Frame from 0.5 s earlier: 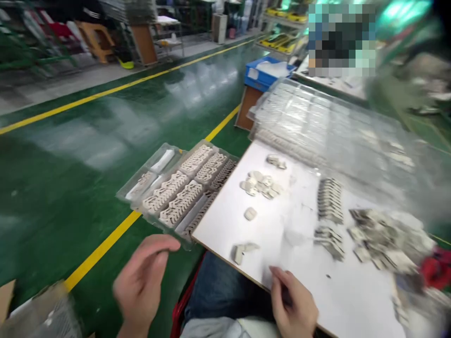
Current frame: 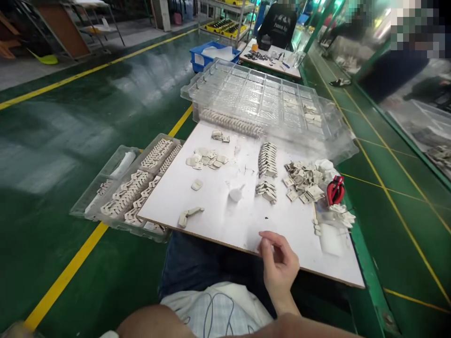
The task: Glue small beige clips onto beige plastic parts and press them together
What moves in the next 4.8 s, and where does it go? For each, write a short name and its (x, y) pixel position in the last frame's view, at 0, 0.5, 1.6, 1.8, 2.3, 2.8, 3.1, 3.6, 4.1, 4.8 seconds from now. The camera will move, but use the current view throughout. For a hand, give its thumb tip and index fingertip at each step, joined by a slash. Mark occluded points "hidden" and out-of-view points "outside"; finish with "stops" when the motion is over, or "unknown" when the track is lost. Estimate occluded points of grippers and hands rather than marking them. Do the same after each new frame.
beige plastic bracket part: hidden (270, 197) (269, 196) (269, 196) (241, 234) (216, 216) (234, 215) (241, 210) stops
white glue bottle: (235, 195) (235, 195) (235, 195) (235, 195) (235, 195) (236, 197) (273, 202) (289, 202) (281, 201) (277, 201)
right hand: (264, 239)/(257, 236) (286, 222)/(283, 219) (275, 200)/(273, 202) (274, 203)/(273, 201) (250, 227)/(245, 226) (235, 197)/(236, 191) (266, 197)/(270, 197) (285, 182)/(285, 200) (276, 184)/(279, 206) (272, 184)/(275, 205)

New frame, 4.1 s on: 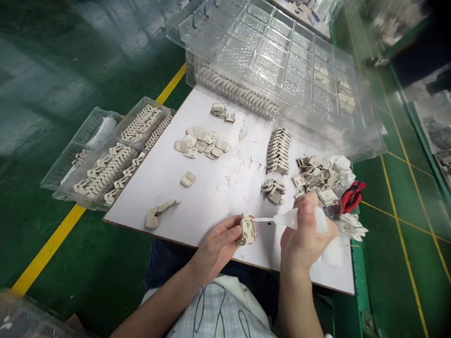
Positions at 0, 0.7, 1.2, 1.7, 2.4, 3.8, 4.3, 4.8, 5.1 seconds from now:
beige plastic bracket part: (247, 230) (247, 229) (247, 230) (248, 229) (248, 229) (184, 249) (207, 249) (224, 249) (238, 232)
flat rounded beige cover clip: (188, 179) (188, 179) (188, 179) (188, 179) (188, 179) (188, 179) (211, 229) (241, 237) (253, 228)
white glue bottle: (300, 220) (296, 220) (297, 221) (298, 224) (300, 230) hidden (242, 172) stops
left hand: (245, 224)/(255, 223) (246, 224)/(255, 227) (246, 223)/(257, 224) (245, 223)/(257, 221) (246, 223)/(256, 220) (170, 251)/(194, 239) unknown
right hand: (303, 202)/(298, 229) (298, 202)/(293, 227) (299, 202)/(297, 230) (297, 205)/(297, 234) (300, 211)/(301, 238) (204, 189)/(201, 186) (217, 217)/(207, 223) (339, 230)/(331, 217) (376, 216)/(370, 223)

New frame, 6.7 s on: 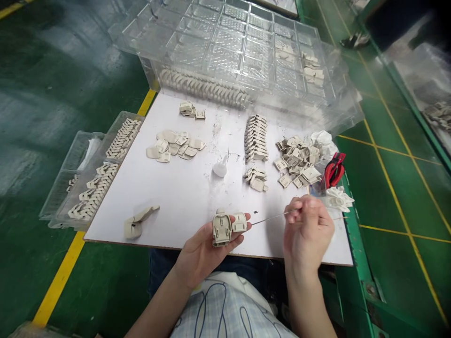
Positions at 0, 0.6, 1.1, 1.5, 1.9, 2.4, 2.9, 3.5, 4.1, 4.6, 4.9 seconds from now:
beige plastic bracket part: (222, 229) (222, 230) (226, 256) (231, 253) (228, 230) (229, 227) (238, 235) stops
flat rounded beige cover clip: (240, 223) (241, 222) (246, 238) (257, 241) (236, 232) (234, 230) (238, 235) stops
left hand: (215, 218)/(233, 220) (211, 220)/(230, 219) (216, 253)/(237, 250) (223, 252)/(243, 239) (230, 238)/(227, 223) (231, 233)/(233, 229) (234, 238)/(239, 243) (233, 236)/(233, 247) stops
right hand: (313, 196)/(304, 210) (398, 202)/(396, 208) (252, 229)/(237, 237) (263, 245)/(250, 235) (238, 244)/(238, 234) (240, 240)/(236, 233) (241, 238)/(239, 238) (240, 236)/(240, 242) (240, 238)/(240, 244) (240, 239)/(241, 244) (238, 239)/(237, 237)

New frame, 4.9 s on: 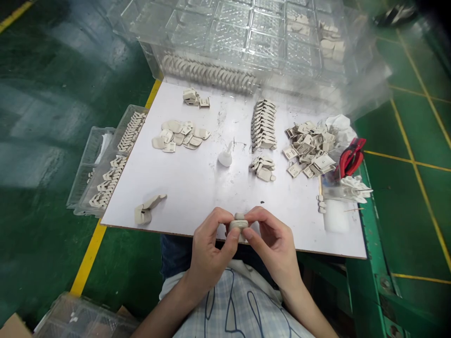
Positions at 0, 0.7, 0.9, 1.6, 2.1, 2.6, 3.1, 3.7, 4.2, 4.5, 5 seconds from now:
beige plastic bracket part: (239, 224) (237, 223) (230, 216) (230, 218) (233, 218) (232, 219) (230, 219) (230, 220) (228, 220) stops
flat rounded beige cover clip: (239, 224) (237, 223) (231, 218) (231, 219) (233, 219) (232, 220) (230, 220) (230, 221) (228, 221) stops
crumpled white wiping cloth: (357, 189) (357, 189) (357, 189) (295, 201) (250, 211) (241, 211) (245, 212) (236, 210) (233, 208) (242, 206) (239, 208)
left hand: (236, 226)/(237, 233) (237, 222)/(236, 229) (231, 214)/(230, 223) (230, 214)/(229, 224) (234, 216)/(231, 226) (234, 218)/(233, 226) (232, 217)/(230, 225) (233, 217)/(231, 227) (231, 218)/(230, 226) (229, 215)/(227, 223) (228, 214)/(227, 224)
right hand: (241, 227)/(241, 226) (245, 224)/(242, 224) (288, 207)/(284, 201) unknown

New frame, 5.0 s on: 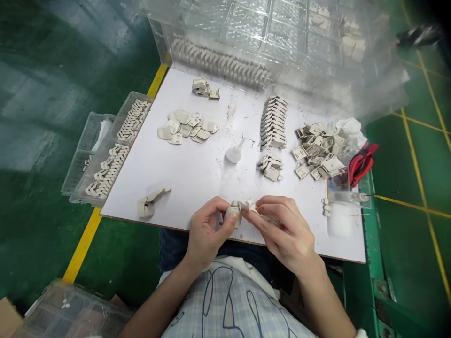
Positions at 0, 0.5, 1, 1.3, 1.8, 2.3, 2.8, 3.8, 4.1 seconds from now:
beige plastic bracket part: (234, 215) (233, 215) (231, 213) (234, 213) (243, 221) (242, 229) (239, 229) (202, 220) (200, 220)
flat rounded beige cover clip: (234, 217) (233, 217) (231, 215) (234, 215) (243, 222) (242, 227) (239, 227) (199, 212) (196, 212)
white glue bottle: (233, 154) (233, 154) (233, 154) (233, 154) (233, 154) (233, 154) (233, 154) (288, 179) (273, 166)
crumpled white wiping cloth: (249, 207) (268, 209) (448, 233) (372, 189) (362, 194) stops
small square slotted beige clip: hidden hidden hidden hidden (305, 171) (305, 171) (292, 198) (212, 206) (210, 205)
left hand: (236, 212)/(234, 222) (235, 210)/(230, 220) (234, 211)/(232, 217) (235, 210)/(232, 215) (246, 217)/(240, 216) (241, 233)/(249, 224) (241, 232)/(250, 224) (186, 208)/(210, 204) (184, 209)/(207, 204)
right hand: (255, 218)/(241, 215) (273, 214)/(270, 209) (416, 237)/(430, 233) (369, 194)/(388, 190) (431, 233)/(412, 218) (284, 203)/(276, 200) (295, 205)/(289, 193) (279, 180)/(289, 174) (289, 144)/(268, 165)

